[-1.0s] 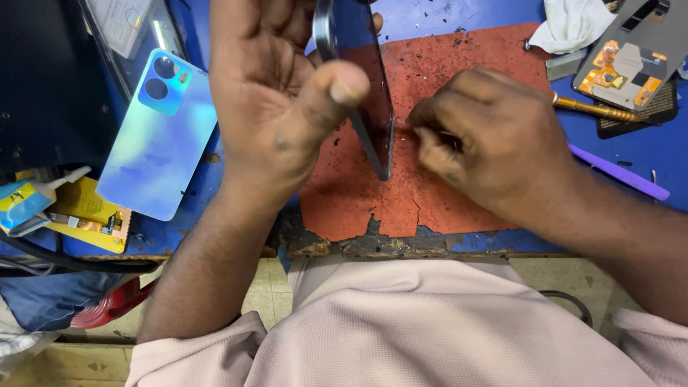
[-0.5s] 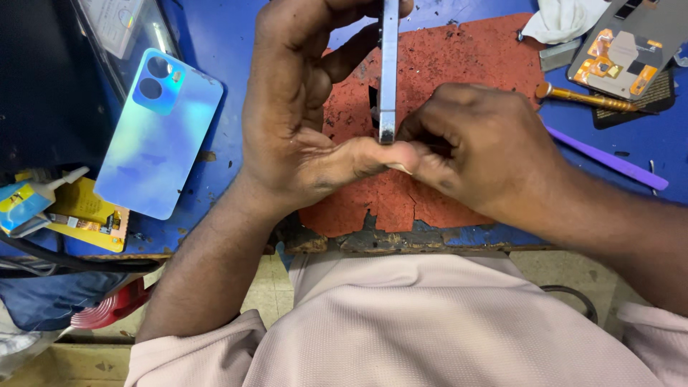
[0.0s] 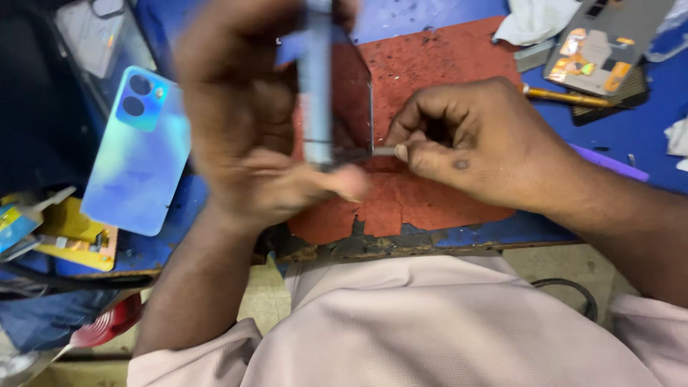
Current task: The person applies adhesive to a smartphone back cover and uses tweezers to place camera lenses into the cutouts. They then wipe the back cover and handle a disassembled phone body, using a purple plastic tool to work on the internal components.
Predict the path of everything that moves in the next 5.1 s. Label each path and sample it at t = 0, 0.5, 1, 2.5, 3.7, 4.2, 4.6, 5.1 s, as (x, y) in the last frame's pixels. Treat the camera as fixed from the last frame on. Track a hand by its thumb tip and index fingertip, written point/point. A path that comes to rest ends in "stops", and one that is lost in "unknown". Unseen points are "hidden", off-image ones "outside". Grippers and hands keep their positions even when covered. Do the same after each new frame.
black disassembled phone body: (335, 81) (254, 43) (240, 121) (255, 153) (240, 163) (234, 147) (247, 155) (244, 154)
purple plastic brush: (602, 161) (602, 161) (551, 151) (243, 170) (388, 111) (394, 224) (454, 114) (426, 56)
silver utility knife blade: (387, 152) (406, 177) stops
left hand: (310, 144)/(290, 50) (129, 80)/(200, 18) (61, 56)/(231, 22) (204, 110)/(215, 89) (161, 109)/(210, 91) (124, 77)/(198, 72) (100, 95)/(245, 63) (80, 96)/(242, 62)
right hand: (405, 156)/(397, 148) (557, 123)/(548, 95) (552, 151)/(570, 130) (323, 158)/(331, 166) (448, 131)/(468, 145) (415, 212)/(422, 203) (499, 154)/(515, 143) (492, 91)/(495, 79)

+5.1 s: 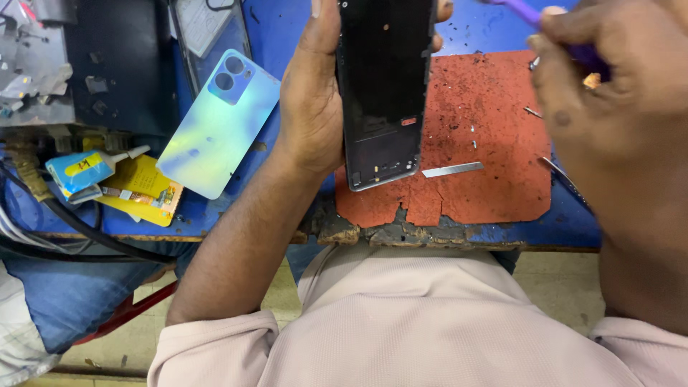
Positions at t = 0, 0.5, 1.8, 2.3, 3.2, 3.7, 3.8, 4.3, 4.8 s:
black disassembled phone body: (385, 81) (389, 93) (364, 86) (370, 88) (398, 146) (418, 107) (441, 67) outside outside
purple plastic brush: (537, 19) (463, 59) (494, 144) (475, 181) (619, 143) (622, 142) (620, 145) (613, 147) (593, 109)
left hand: (309, 4)/(403, 15) (318, 10)/(412, 30) outside/(376, 16) outside/(377, 18) (459, 193)/(477, 120) (474, 155)/(512, 67) (497, 100)/(553, 21) outside outside
right hand: (562, 65)/(570, 51) (508, 100)/(527, 91) (498, 152)/(517, 154) (485, 181)/(501, 172) (625, 171)/(638, 165) (629, 168)/(642, 163) (627, 166)/(641, 158) (622, 166)/(633, 169) (594, 127)/(601, 121)

